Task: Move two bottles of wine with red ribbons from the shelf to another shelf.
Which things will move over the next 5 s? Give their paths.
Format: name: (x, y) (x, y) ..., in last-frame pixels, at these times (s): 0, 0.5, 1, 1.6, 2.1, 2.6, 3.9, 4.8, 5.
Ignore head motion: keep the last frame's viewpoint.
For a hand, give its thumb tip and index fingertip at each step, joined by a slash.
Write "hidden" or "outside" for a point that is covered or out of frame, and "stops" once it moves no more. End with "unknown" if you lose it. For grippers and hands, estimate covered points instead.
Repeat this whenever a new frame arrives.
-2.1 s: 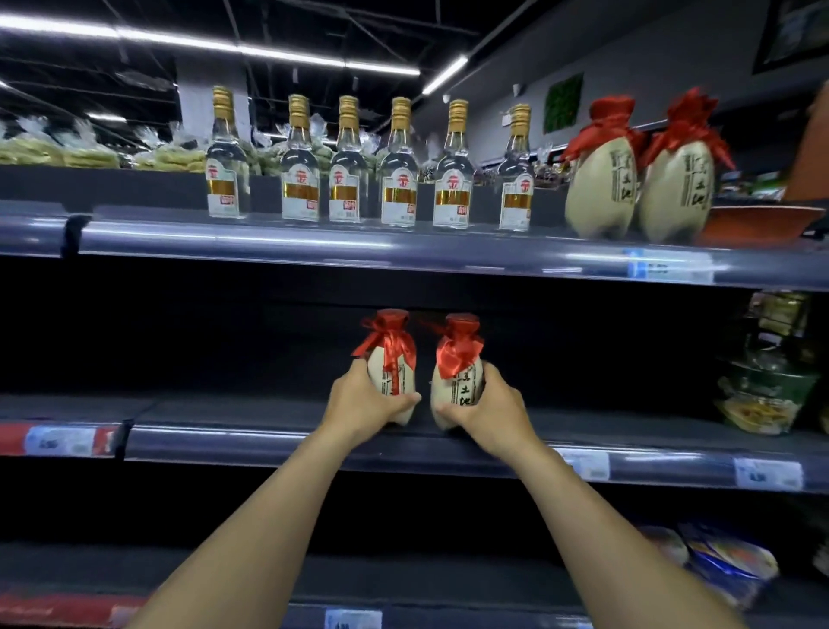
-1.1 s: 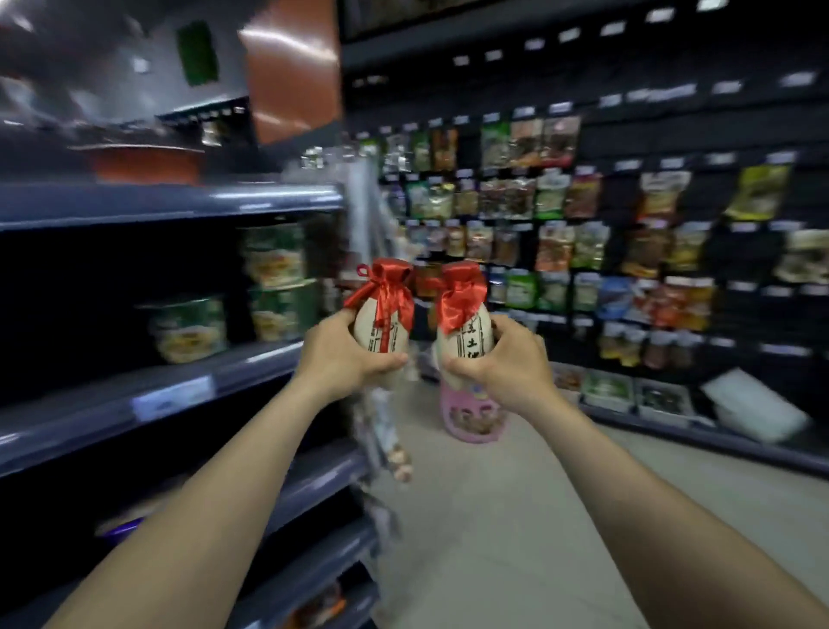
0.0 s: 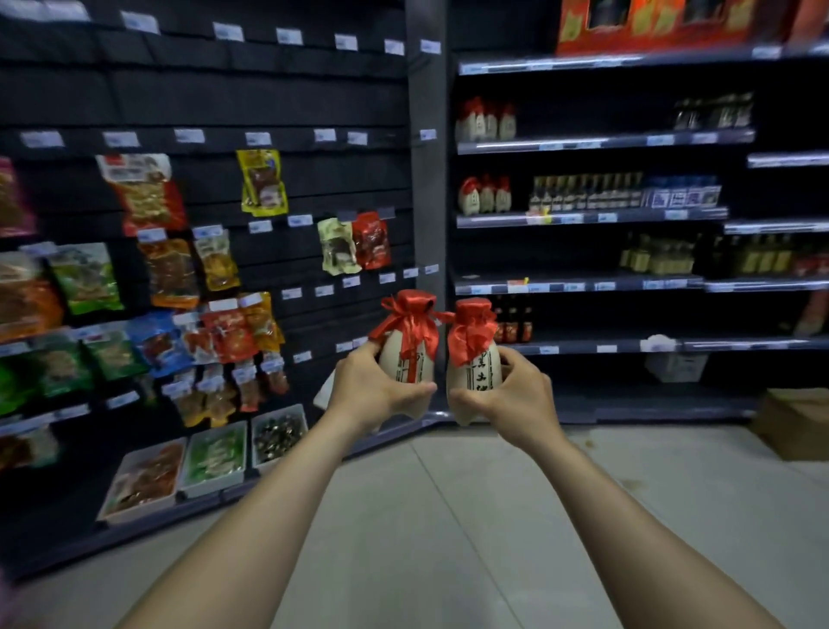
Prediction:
cream ceramic wine bottle with red ribbon: (409, 348) (496, 251) (515, 209) (520, 141) (506, 113) (501, 117) stops
cream ceramic wine bottle with red ribbon: (473, 357) (537, 250) (540, 205) (538, 141) (527, 112) (517, 118) stops
left hand: (437, 389)/(405, 361) (512, 264)/(494, 257) (525, 220)/(512, 215) (530, 150)/(517, 138) (515, 119)/(502, 110) (508, 125)/(501, 119) (505, 127)/(491, 120) (491, 133)/(472, 110) (491, 131)/(472, 111)
right hand: (453, 397)/(472, 364) (523, 266)/(532, 261) (531, 222)/(536, 212) (531, 153)/(535, 147) (519, 123)/(526, 115) (509, 129)/(518, 121) stops

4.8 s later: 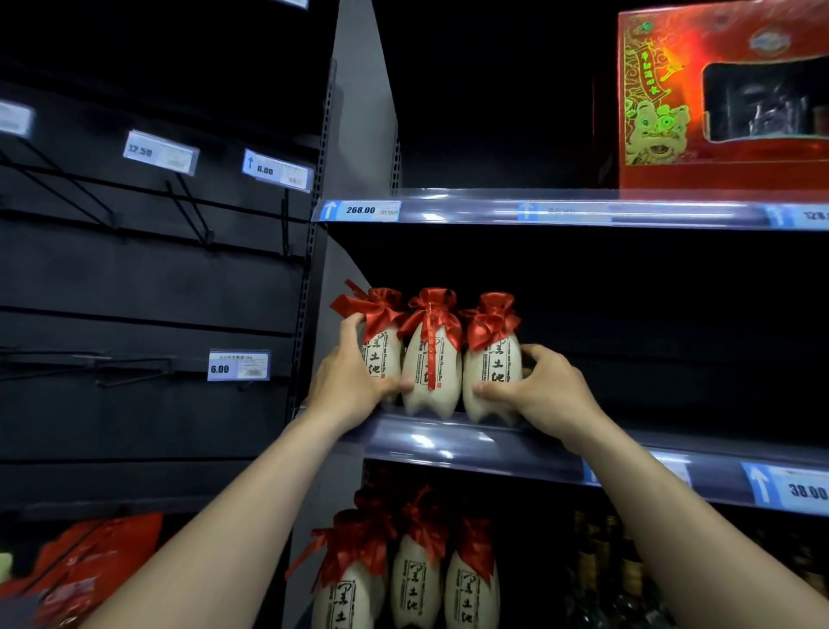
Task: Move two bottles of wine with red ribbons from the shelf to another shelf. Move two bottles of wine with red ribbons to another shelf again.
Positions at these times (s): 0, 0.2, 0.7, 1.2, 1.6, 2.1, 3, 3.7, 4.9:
left hand: (415, 383)/(362, 314) (415, 379)/(363, 315) (385, 392)/(347, 347) outside unknown
right hand: (472, 390)/(499, 357) (471, 391)/(498, 359) (515, 399)/(532, 375) outside unknown

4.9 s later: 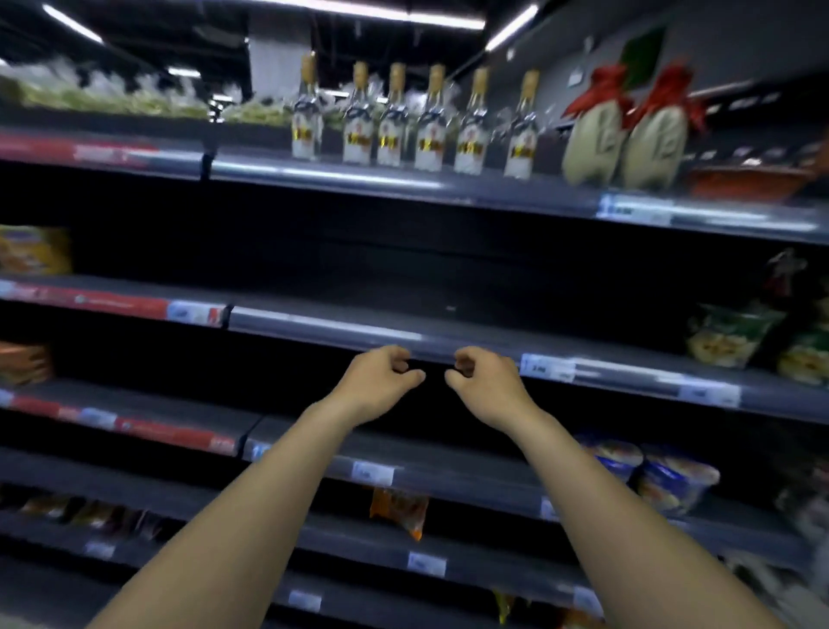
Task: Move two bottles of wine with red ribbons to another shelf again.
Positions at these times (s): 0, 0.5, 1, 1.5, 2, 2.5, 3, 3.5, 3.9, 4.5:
cream ceramic wine bottle with red ribbon: (596, 131) (596, 131) (599, 132) (597, 129) (680, 84) outside hidden hidden hidden hidden
cream ceramic wine bottle with red ribbon: (657, 134) (657, 134) (662, 131) (657, 131) (756, 86) outside hidden hidden hidden hidden
left hand: (424, 373)/(409, 355) (572, 165)/(549, 148) (624, 159)/(589, 129) (632, 159)/(573, 144) (714, 118)/(658, 103) outside unknown
right hand: (446, 374)/(453, 361) (596, 200)/(603, 188) (635, 162)/(663, 148) (619, 170)/(651, 166) (702, 131)/(744, 127) outside unknown

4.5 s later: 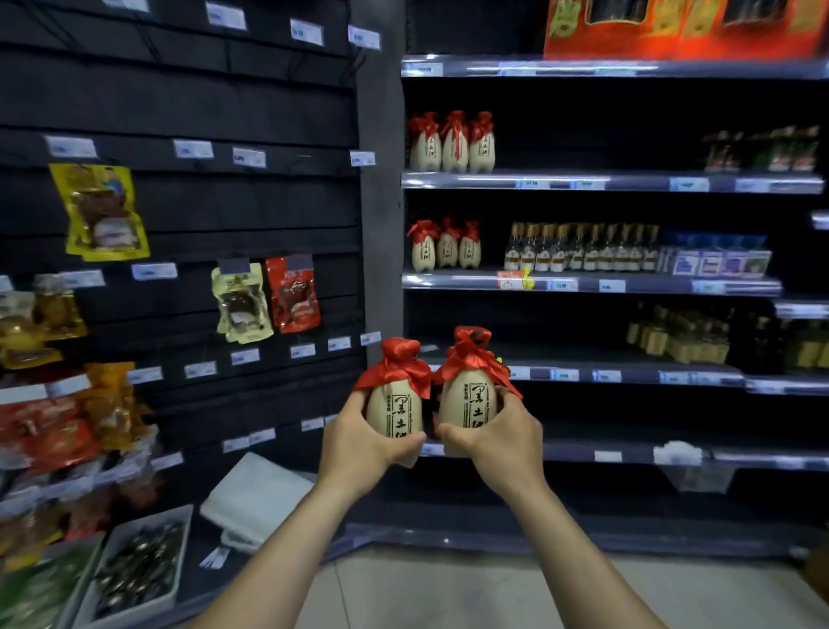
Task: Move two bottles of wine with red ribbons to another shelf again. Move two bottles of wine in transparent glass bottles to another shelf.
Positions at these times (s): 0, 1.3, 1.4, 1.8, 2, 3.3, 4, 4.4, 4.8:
cream ceramic wine bottle with red ribbon: (395, 402) (456, 240) (457, 242) (456, 246) (453, 246) (447, 247) (447, 247) (447, 247) hidden
cream ceramic wine bottle with red ribbon: (468, 393) (484, 240) (483, 242) (478, 248) (478, 249) (471, 250) (473, 248) (473, 248) hidden
left hand: (426, 439)/(389, 397) (472, 250)/(454, 247) (472, 254)/(454, 250) (468, 258)/(452, 252) (465, 258)/(447, 249) (451, 259)/(412, 244) (434, 297)/(423, 285) (436, 406)/(426, 401) (349, 618)/(311, 620)
right hand: (436, 431)/(474, 406) (473, 255)/(490, 250) (471, 256)/(488, 252) (466, 261)/(484, 255) (467, 263)/(484, 257) (463, 264)/(475, 254) (480, 282)/(485, 277) (456, 388)/(452, 385) (356, 568)/(334, 555)

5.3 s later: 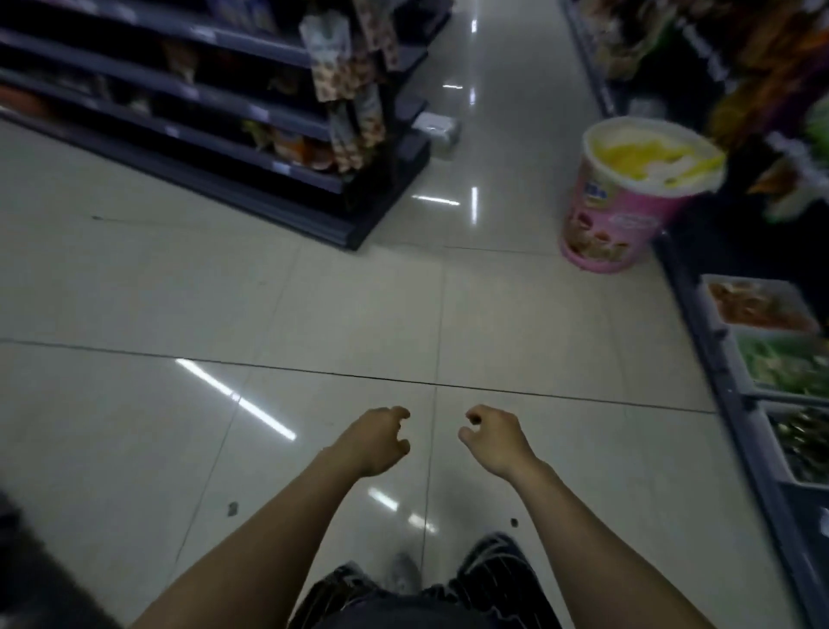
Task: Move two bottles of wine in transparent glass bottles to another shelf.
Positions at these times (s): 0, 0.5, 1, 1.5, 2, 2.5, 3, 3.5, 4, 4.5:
left hand: (407, 442)/(403, 412) (326, 309)/(316, 299) (253, 240)/(241, 240) (160, 183)/(154, 182) (100, 83)/(95, 86) outside outside outside outside outside
right hand: (461, 433)/(468, 422) (370, 292)/(375, 295) (275, 238)/(279, 239) (180, 176)/(189, 179) (130, 78)/(137, 82) outside outside outside outside outside

